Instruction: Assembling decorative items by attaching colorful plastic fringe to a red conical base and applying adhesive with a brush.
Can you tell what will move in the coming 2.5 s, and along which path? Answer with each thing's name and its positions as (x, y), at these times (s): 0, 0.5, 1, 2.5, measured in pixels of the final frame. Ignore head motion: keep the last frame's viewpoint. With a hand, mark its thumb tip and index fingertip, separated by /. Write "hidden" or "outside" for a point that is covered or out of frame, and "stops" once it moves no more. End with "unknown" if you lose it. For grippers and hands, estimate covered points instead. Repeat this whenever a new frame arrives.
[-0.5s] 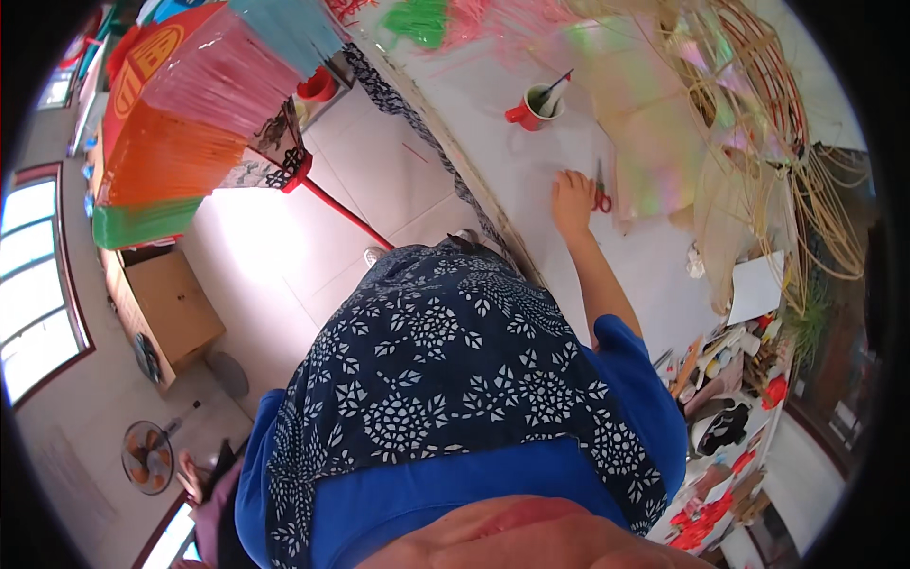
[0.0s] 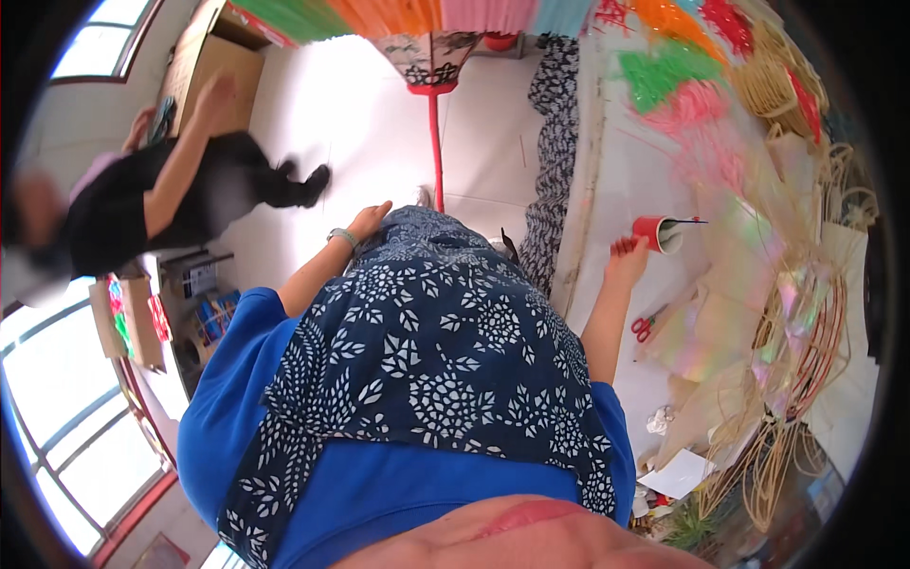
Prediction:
red adhesive mug with white interior: (654, 235) (472, 147) (374, 119) (294, 138)
pale-handled glue brush: (673, 230) (482, 133) (382, 106) (270, 137)
left hand: (392, 203)/(385, 213) (458, 167)/(453, 192) (355, 144)/(362, 167) (277, 154)/(277, 169)
right hand: (646, 236)/(634, 237) (469, 180)/(457, 179) (341, 155)/(352, 161) (273, 143)/(276, 136)

